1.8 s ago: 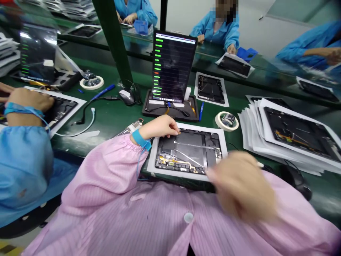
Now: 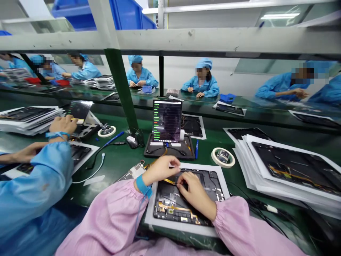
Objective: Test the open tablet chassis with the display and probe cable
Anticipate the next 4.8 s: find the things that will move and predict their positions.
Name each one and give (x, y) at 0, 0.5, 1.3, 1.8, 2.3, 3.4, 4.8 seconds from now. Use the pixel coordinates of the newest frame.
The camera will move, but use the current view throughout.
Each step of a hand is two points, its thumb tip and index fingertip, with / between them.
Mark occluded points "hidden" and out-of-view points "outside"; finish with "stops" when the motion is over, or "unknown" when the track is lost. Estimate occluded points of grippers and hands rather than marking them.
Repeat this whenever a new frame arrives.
left hand: (178, 170)/(180, 168) (169, 136)/(163, 124) (182, 112)/(178, 104) (178, 117)/(172, 98) (170, 103)/(169, 95) (155, 111)/(152, 107) (203, 176)/(199, 177)
right hand: (181, 185)/(180, 186) (180, 184)/(180, 185) (182, 186)/(180, 186) (182, 186)/(180, 187) (182, 186)/(180, 186) (181, 184)/(180, 186) (235, 208)/(231, 206)

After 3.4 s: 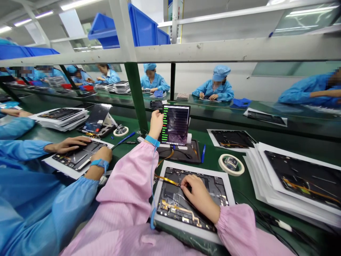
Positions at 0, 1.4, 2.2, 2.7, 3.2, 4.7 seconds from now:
black probe cable: hidden (242, 218) (237, 219) (232, 215) (246, 218) (234, 214)
left hand: (164, 115)/(160, 111) (207, 180)/(203, 182) (208, 180)/(204, 183) (207, 180)/(202, 182) (207, 181)/(202, 184) (159, 136)/(159, 132)
right hand: (184, 186)/(183, 188) (239, 217)/(234, 215) (236, 223)/(229, 216) (235, 221)/(227, 214) (243, 218)/(240, 209) (232, 218)/(229, 211)

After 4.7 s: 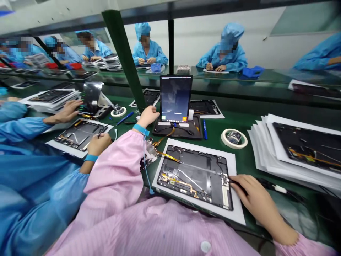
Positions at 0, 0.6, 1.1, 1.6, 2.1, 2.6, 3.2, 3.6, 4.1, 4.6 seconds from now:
black probe cable: (234, 182) (236, 182) (235, 182) (235, 182) (237, 184) (243, 177) (249, 173) (246, 152) (246, 183) hidden
left hand: (160, 114)/(159, 110) (159, 109)/(161, 108) (163, 101)/(162, 101) (175, 99)/(163, 93) (219, 151)/(214, 152) (219, 154)/(212, 156) (218, 157)/(210, 158) stops
right hand: (232, 185)/(230, 180) (233, 185)/(231, 180) (233, 184)/(230, 180) (233, 184)/(230, 180) (240, 186)/(232, 185) (242, 179)/(236, 163) (243, 174)/(240, 165) (248, 160)/(244, 146) (251, 177)/(244, 173) (210, 209)/(200, 194)

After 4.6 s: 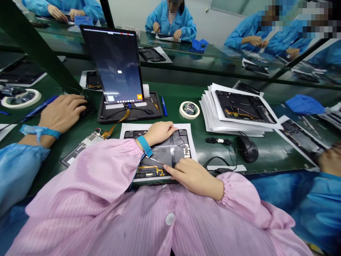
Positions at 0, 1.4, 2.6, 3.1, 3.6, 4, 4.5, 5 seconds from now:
black probe cable: hidden (188, 148) (196, 153) (196, 153) (196, 153) (202, 147) (199, 146) (194, 149)
black computer mouse: (248, 148) hidden hidden hidden (256, 153) stops
right hand: (176, 177)/(166, 167) (187, 151)/(188, 144) unknown

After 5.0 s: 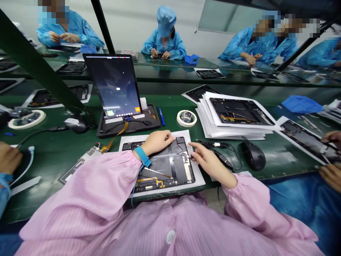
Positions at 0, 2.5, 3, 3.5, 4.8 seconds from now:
left hand: (175, 138)/(169, 141) (176, 137)/(170, 139) (175, 137)/(170, 139) (176, 138)/(170, 139) (154, 107)/(155, 111)

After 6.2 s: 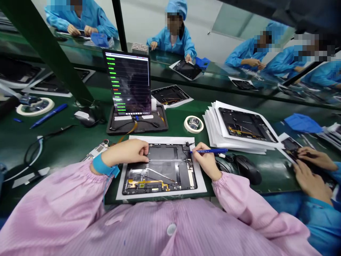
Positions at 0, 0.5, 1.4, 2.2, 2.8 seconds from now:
blue pen: (211, 151) (212, 154) (171, 123) stops
left hand: (149, 160)/(145, 156) (150, 162)/(144, 163) (145, 159)/(146, 161) (145, 136)/(145, 135) (149, 131)/(143, 133)
right hand: (193, 150)/(195, 151) (192, 152)/(194, 155) (180, 102)/(189, 94) (167, 142)/(170, 132) (168, 141)/(170, 143)

